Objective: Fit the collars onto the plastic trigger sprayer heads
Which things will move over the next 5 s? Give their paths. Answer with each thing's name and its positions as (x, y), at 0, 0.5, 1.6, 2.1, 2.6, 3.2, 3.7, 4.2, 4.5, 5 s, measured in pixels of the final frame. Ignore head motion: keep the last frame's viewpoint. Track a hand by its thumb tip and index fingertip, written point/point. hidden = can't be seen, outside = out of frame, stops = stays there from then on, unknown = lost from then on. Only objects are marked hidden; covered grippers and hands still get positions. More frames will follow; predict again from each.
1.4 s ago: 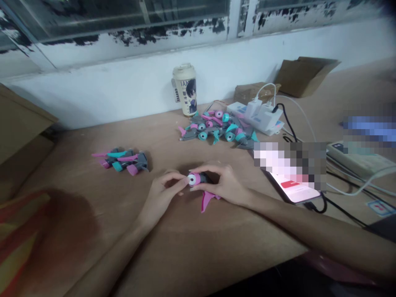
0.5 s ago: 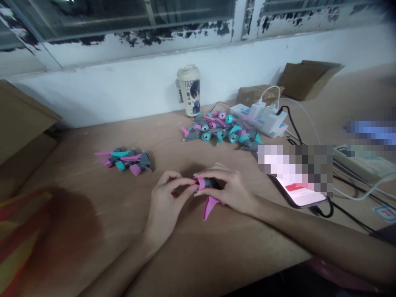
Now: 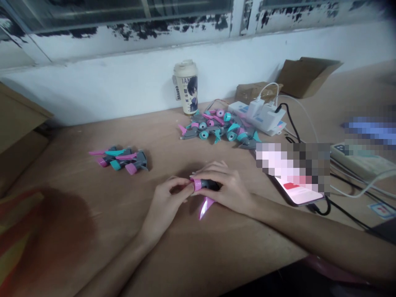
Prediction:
grey sprayer head with pink trigger and collar: (205, 189) (205, 189) (141, 159) (146, 156) stops
grey sprayer head with pink trigger and collar: (188, 130) (188, 130) (188, 130) (188, 130) (188, 130) (194, 149) (204, 181) (203, 181) (203, 182) (207, 188)
left hand: (195, 185)/(196, 189) (193, 184)/(193, 186) (139, 157)/(132, 151) (141, 156)/(131, 145) unknown
right hand: (195, 193)/(191, 180) (193, 193)/(190, 180) (195, 185)/(196, 170) (196, 180)/(197, 172) (198, 172)/(200, 168) (208, 159)/(211, 149) (196, 182)/(202, 176) (195, 182)/(201, 174) (196, 182)/(199, 168) (194, 197)/(195, 184)

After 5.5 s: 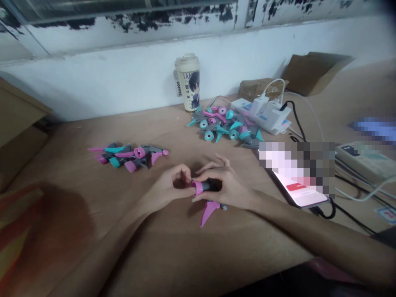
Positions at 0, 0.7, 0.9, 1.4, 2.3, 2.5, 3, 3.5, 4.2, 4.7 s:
grey sprayer head with pink trigger and collar: (207, 194) (204, 194) (204, 193) (204, 192) (206, 196) (206, 193) (208, 183) stops
left hand: (195, 189)/(189, 184) (195, 189)/(194, 183) (195, 189)/(194, 183) (196, 186)/(195, 181) (197, 188)/(194, 182) (197, 186)/(195, 179) (198, 177)/(193, 179) (195, 178)/(196, 181) (195, 173)/(195, 179) (196, 178)/(198, 175)
right hand: (195, 202)/(195, 186) (193, 200)/(195, 185) (193, 201)/(195, 185) (193, 199)/(197, 184) (192, 202)/(197, 190) (192, 197)/(197, 185) (198, 181)/(200, 177) (201, 179)/(201, 177) (198, 184)/(199, 169) (198, 186)/(200, 173)

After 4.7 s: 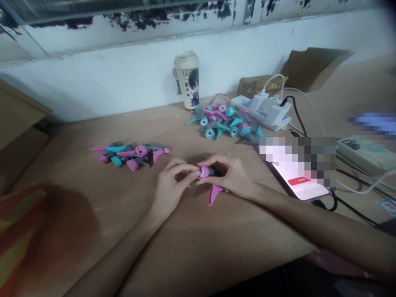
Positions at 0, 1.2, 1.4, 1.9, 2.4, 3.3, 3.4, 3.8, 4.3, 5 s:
grey sprayer head with pink trigger and collar: (210, 177) (207, 178) (208, 180) (201, 165) (166, 139) (164, 142) stops
grey sprayer head with teal trigger and collar: (211, 132) (211, 132) (211, 132) (211, 132) (211, 132) (211, 132) (211, 132) (212, 130) (203, 163) (201, 177)
left hand: (198, 174)/(199, 172) (195, 174)/(197, 175) (198, 178)/(197, 178) (184, 164)/(188, 167) (198, 182)/(195, 190) (199, 179)/(196, 187) (199, 179)/(196, 187) (199, 178)/(196, 186) (190, 166)/(191, 166) (196, 175)/(196, 166)
right hand: (201, 181)/(202, 169) (198, 183)/(200, 169) (198, 184)/(200, 171) (188, 169)/(192, 159) (155, 142)/(163, 137) (218, 131)/(204, 131) (218, 130)/(203, 131) (205, 129)/(197, 124) (200, 168)/(200, 157) (188, 185)/(193, 170)

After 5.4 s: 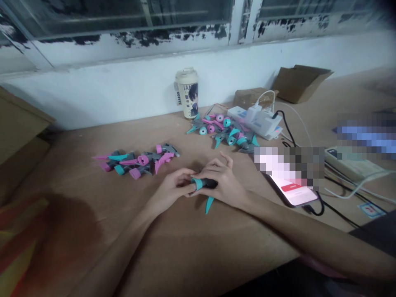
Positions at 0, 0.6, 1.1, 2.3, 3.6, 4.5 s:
grey sprayer head with teal trigger and collar: (205, 187) (205, 188) (207, 185) (207, 185) (206, 184) (209, 179)
left hand: (199, 186)/(198, 177) (198, 185)/(199, 175) (201, 183)/(200, 174) (201, 180)/(199, 175) (199, 176)/(201, 173) (202, 172)/(199, 172)
right hand: (194, 191)/(194, 181) (196, 189)/(193, 180) (197, 185)/(197, 181) (195, 186)/(197, 179) (197, 181)/(198, 177) (204, 175)/(203, 172)

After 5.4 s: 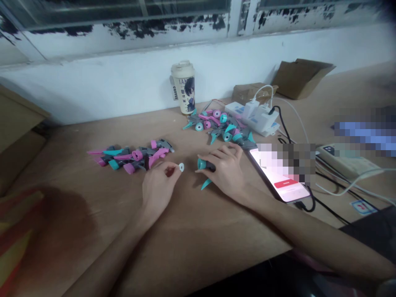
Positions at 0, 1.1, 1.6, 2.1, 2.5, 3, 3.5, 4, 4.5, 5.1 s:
grey sprayer head with teal trigger and collar: (206, 168) (202, 172) (202, 173) (204, 174) (203, 174) (204, 172) (203, 172) (202, 172) (202, 168) (159, 139)
small white gasket: (181, 167) (193, 167) (194, 168) hidden hidden hidden hidden hidden hidden hidden
left hand: (182, 169)/(181, 173) (190, 171)/(190, 167) (188, 171)/(191, 168) (191, 173)/(191, 172) (191, 172)/(193, 171) (191, 174)/(193, 173) (195, 176)/(195, 176) (197, 175)/(194, 166) (194, 175)/(193, 163) (189, 173)/(187, 184)
right hand: (198, 170)/(197, 161) (191, 176)/(190, 162) (191, 177)/(190, 163) (192, 174)/(191, 165) (192, 174)/(191, 163) (195, 171)/(193, 162) (196, 172)/(192, 162) (196, 168)/(192, 159) (194, 169)/(193, 158) (149, 143)/(153, 136)

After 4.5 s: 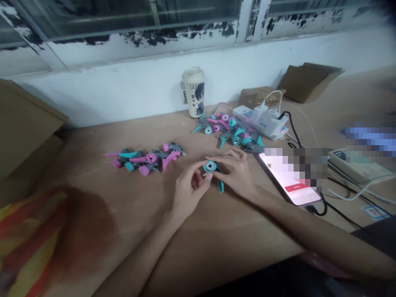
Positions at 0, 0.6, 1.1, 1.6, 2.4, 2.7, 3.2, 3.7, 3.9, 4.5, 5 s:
grey sprayer head with pink trigger and collar: (158, 158) (158, 158) (158, 166) (151, 173) (162, 168) stops
grey sprayer head with teal trigger and collar: (214, 171) (172, 142) (161, 154) (158, 156) (162, 155) stops
grey sprayer head with teal trigger and collar: (224, 139) (224, 139) (224, 139) (224, 139) (224, 139) (224, 139) (215, 140) (200, 151) (200, 165) (213, 172) (211, 179)
left hand: (209, 177)/(208, 166) (202, 175)/(200, 185) (200, 178)/(201, 184) (118, 151)/(120, 150) (134, 142)/(131, 137) (220, 142)/(207, 147) (214, 144)/(207, 147) (206, 169)/(205, 183) (210, 181)/(210, 194) (213, 187)/(208, 205) (200, 178)/(203, 191)
right hand: (208, 171)/(207, 160) (164, 146)/(167, 139) (149, 153)/(158, 141) (144, 158)/(156, 143) (171, 140)/(174, 128) (240, 85)/(229, 97) (227, 131)/(229, 132) (202, 154)/(205, 139) (202, 166)/(202, 148) (209, 170)/(211, 147) (205, 178)/(204, 163)

